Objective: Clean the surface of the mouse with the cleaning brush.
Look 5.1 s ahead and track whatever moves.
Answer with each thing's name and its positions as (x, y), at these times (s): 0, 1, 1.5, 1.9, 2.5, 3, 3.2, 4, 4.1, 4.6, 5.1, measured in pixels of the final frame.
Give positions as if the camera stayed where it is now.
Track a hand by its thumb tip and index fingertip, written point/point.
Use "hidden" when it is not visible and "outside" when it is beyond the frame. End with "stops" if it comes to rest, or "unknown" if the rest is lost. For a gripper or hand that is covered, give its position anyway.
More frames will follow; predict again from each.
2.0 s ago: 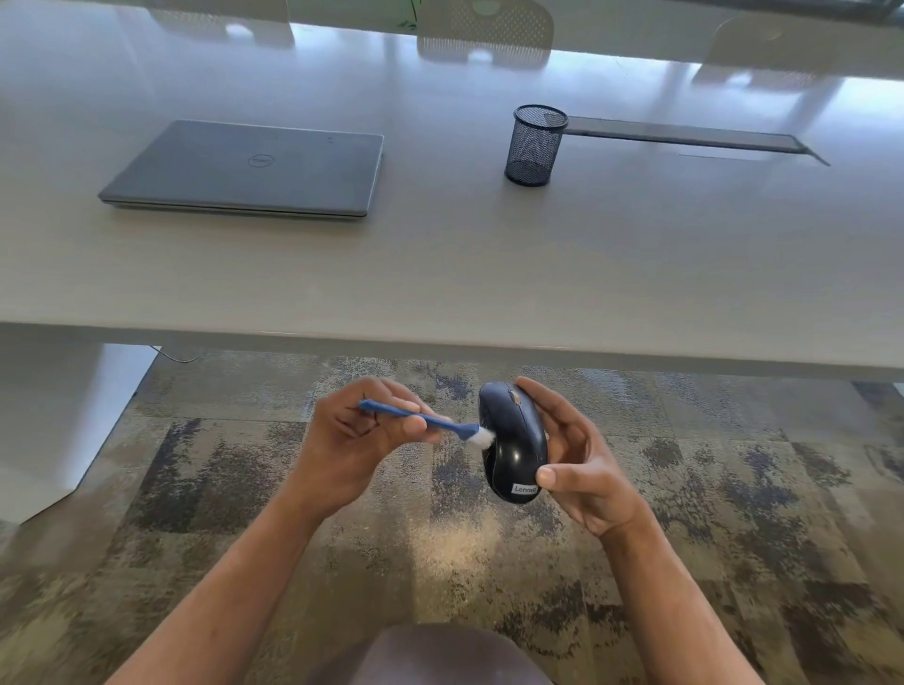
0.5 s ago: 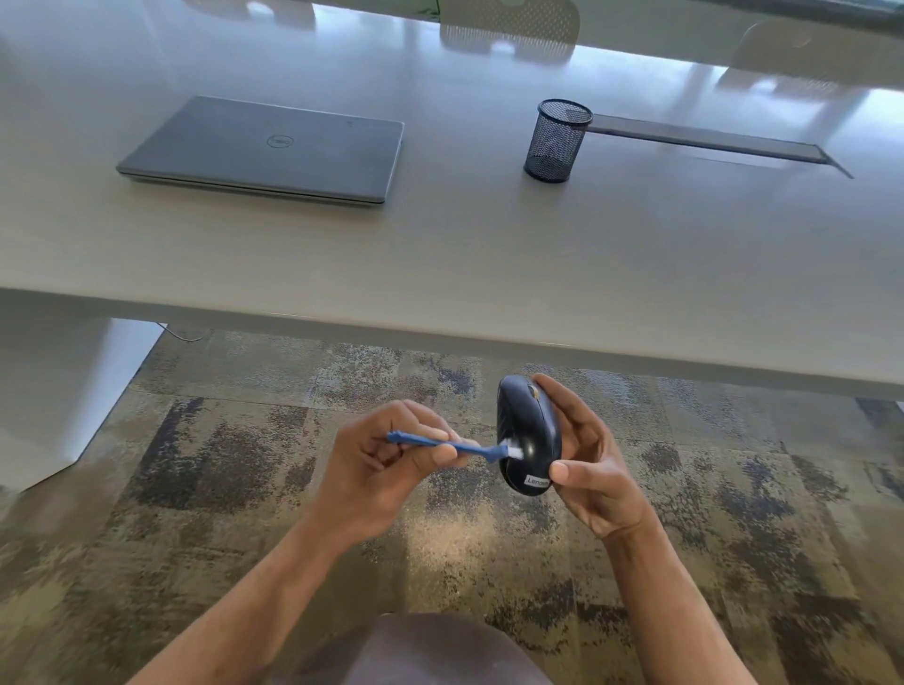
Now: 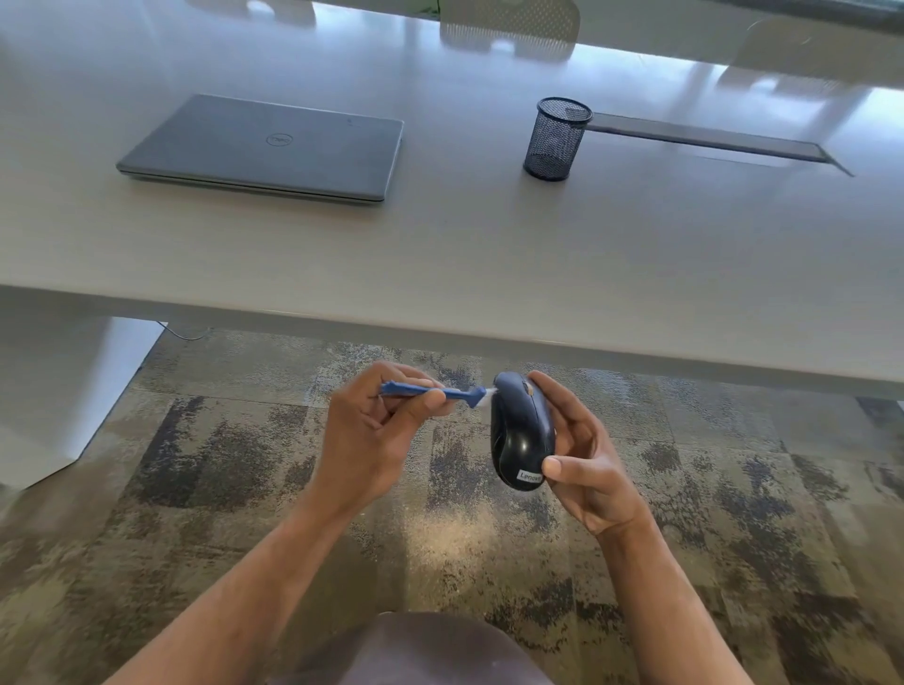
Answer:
black computer mouse: (521, 431) (527, 417) (520, 412) (519, 410) (515, 413) (510, 448) (503, 461) (486, 479) (480, 481) (473, 479) (479, 476)
blue cleaning brush: (438, 393) (462, 441) (445, 420) (488, 480) (466, 454) (430, 406) (422, 394) (413, 395) (414, 385) (427, 367) (416, 367)
left hand: (446, 402)/(438, 395) (463, 442)/(455, 440) (445, 420)/(437, 420) (490, 478)/(481, 478) (465, 456)/(458, 454) (434, 404)/(429, 398) (431, 393)/(425, 386) (414, 391)/(411, 383) (413, 380)/(409, 374) (426, 356)/(423, 360) (412, 354)/(408, 360)
right hand: (536, 462)/(518, 380) (540, 453)/(527, 373) (536, 449)/(522, 371) (533, 448)/(523, 369) (525, 451)/(521, 373) (524, 489)/(501, 394) (519, 499)/(489, 402) (500, 514)/(473, 415) (495, 519)/(471, 417) (487, 510)/(468, 417) (495, 509)/(476, 415)

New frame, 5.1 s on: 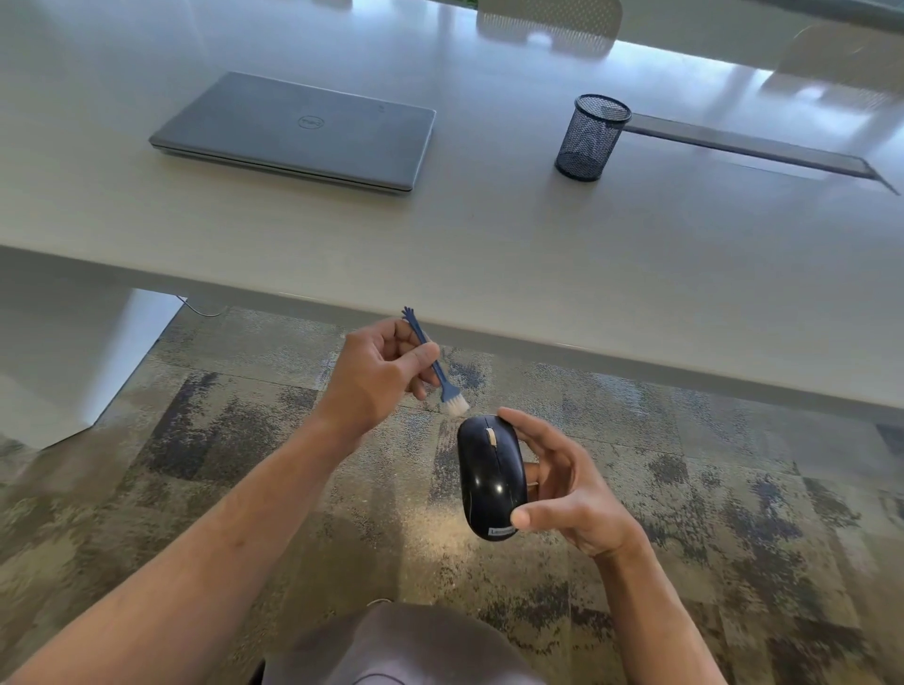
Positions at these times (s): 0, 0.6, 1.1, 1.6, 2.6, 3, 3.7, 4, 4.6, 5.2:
black computer mouse: (492, 477) (510, 444) (499, 453) (492, 458) (482, 463) (484, 467) (498, 450) (499, 447) (521, 423) (527, 420)
blue cleaning brush: (435, 363) (444, 371) (450, 353) (445, 347) (464, 348) (459, 358) (455, 365) (447, 347) (453, 391) (467, 401)
left hand: (432, 349)/(428, 355) (440, 356)/(436, 361) (447, 344)/(443, 348) (441, 336)/(437, 339) (462, 334)/(463, 335) (459, 348)/(464, 351) (455, 354)/(458, 359) (442, 333)/(443, 337) (444, 375)/(446, 371) (467, 393)/(468, 386)
right hand: (505, 512)/(492, 416) (518, 483)/(516, 395) (512, 493)/(502, 400) (505, 497)/(496, 402) (494, 506)/(487, 408) (496, 508)/(490, 411) (508, 491)/(510, 401) (508, 488)/(509, 399) (527, 460)/(537, 385) (530, 457)/(541, 384)

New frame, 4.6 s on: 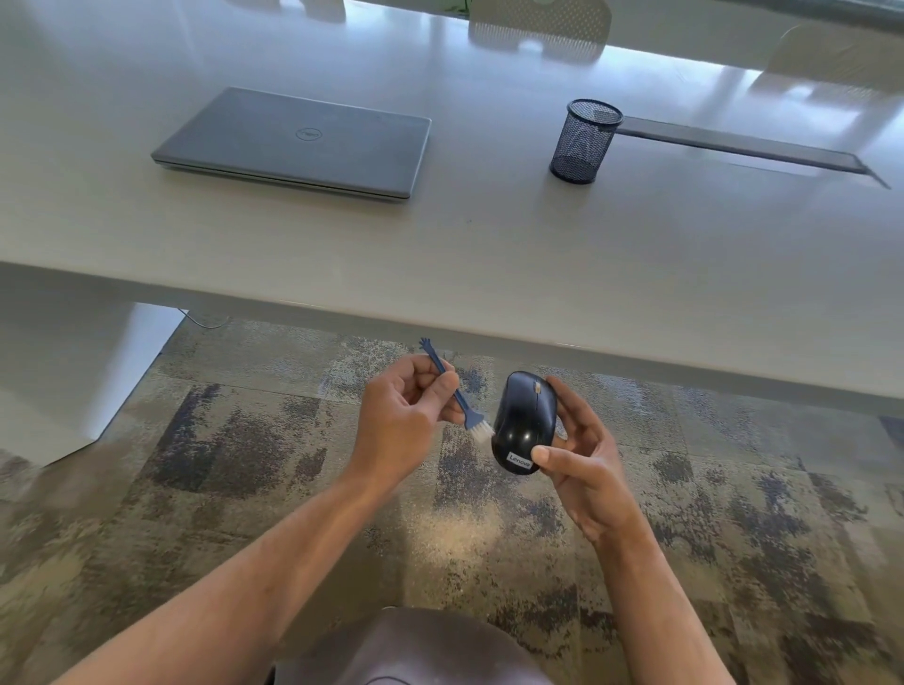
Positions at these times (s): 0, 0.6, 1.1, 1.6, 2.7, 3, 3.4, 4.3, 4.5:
black computer mouse: (524, 422) (530, 419) (512, 426) (514, 429) (495, 439) (490, 445) (484, 454) (467, 471) (468, 470)
blue cleaning brush: (456, 393) (470, 402) (456, 367) (444, 364) (471, 404) (454, 388) (454, 402) (488, 365) (480, 370)
left hand: (446, 377)/(449, 373) (469, 394)/(471, 387) (453, 371)/(455, 359) (442, 366)/(444, 354) (470, 394)/(470, 383) (455, 382)/(459, 372) (455, 399)/(461, 385) (488, 358)/(507, 339) (480, 361)/(502, 343)
right hand: (531, 459)/(539, 384) (534, 456)/(543, 384) (522, 467)/(524, 388) (526, 468)/(525, 388) (502, 477)/(509, 393) (496, 481)/(505, 397) (491, 490)/(500, 403) (476, 512)/(483, 414) (477, 510)/(484, 414)

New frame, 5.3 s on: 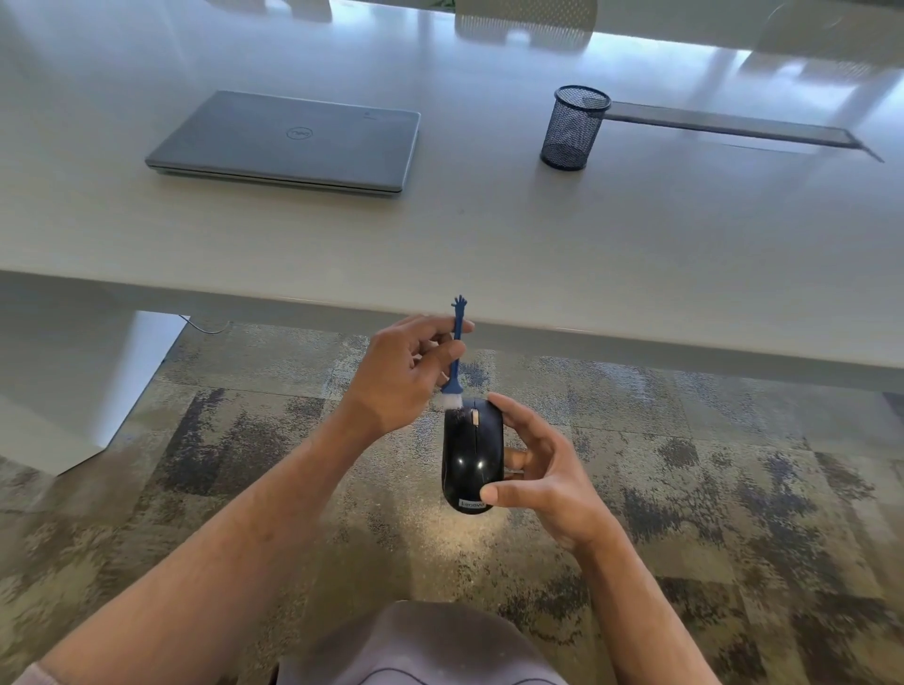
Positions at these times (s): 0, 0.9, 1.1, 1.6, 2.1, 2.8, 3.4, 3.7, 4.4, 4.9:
blue cleaning brush: (456, 352) (477, 362) (466, 356) (471, 362) (467, 356) (470, 348) (474, 349) (486, 359) (479, 368) (487, 368)
left hand: (460, 342)/(476, 321) (479, 353)/(498, 333) (466, 348)/(485, 330) (472, 349)/(491, 332) (472, 348)/(487, 329) (476, 340)/(492, 322) (479, 342)/(494, 323) (490, 349)/(505, 329) (482, 354)/(496, 335) (489, 356)/(506, 340)

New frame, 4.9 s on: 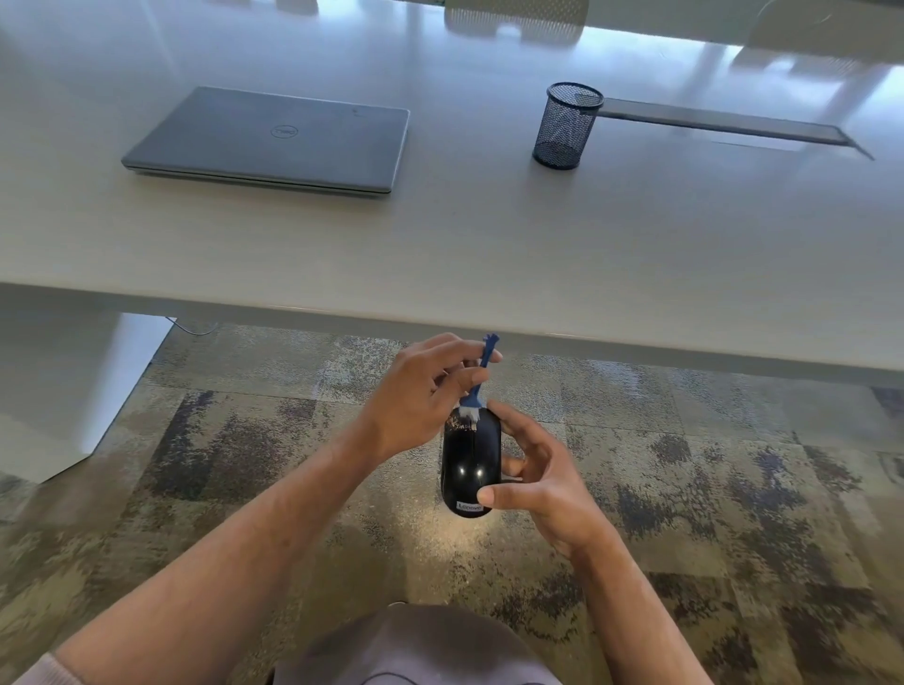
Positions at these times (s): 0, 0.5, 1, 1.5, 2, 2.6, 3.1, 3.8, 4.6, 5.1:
left hand: (482, 365)/(499, 348) (489, 363)/(504, 346) (491, 366)/(504, 347) (466, 366)/(480, 348) (466, 376)/(482, 361) (471, 372)/(483, 356) (478, 368)/(490, 352) (468, 372)/(482, 354) (470, 365)/(482, 345) (472, 367)/(488, 349)

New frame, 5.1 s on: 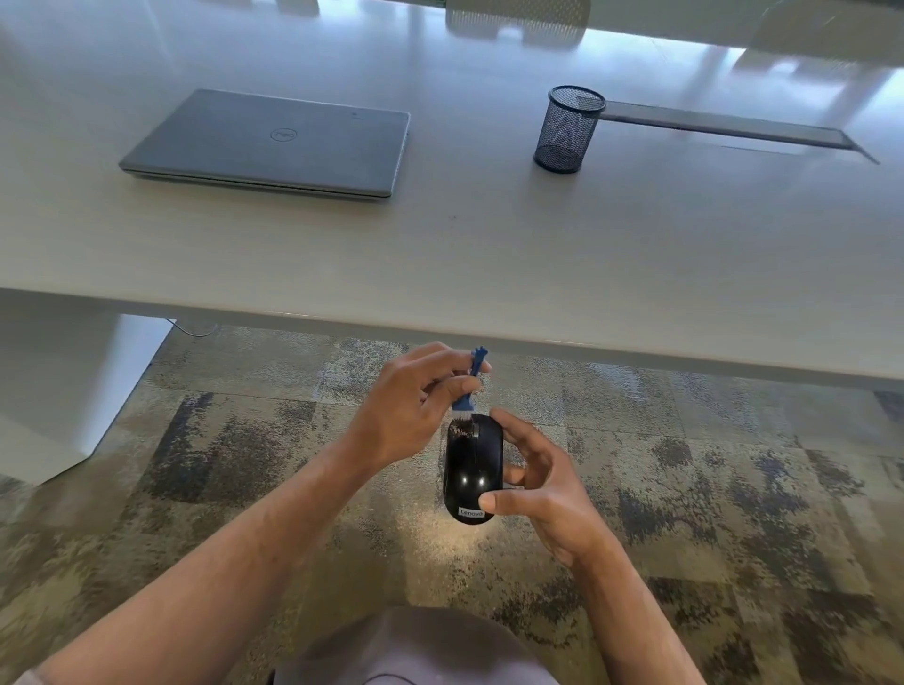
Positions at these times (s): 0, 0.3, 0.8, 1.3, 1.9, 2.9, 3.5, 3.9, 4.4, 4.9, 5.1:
blue cleaning brush: (470, 384) (487, 395) (489, 389) (471, 387) (489, 393) (460, 388) (457, 390) (465, 398) (476, 404) stops
left hand: (472, 376)/(488, 358) (489, 386)/(503, 372) (492, 380)/(508, 365) (471, 379)/(487, 364) (487, 384)/(505, 371) (462, 380)/(476, 363) (458, 384)/(470, 370) (466, 389)/(479, 377) (474, 395)/(487, 382) stops

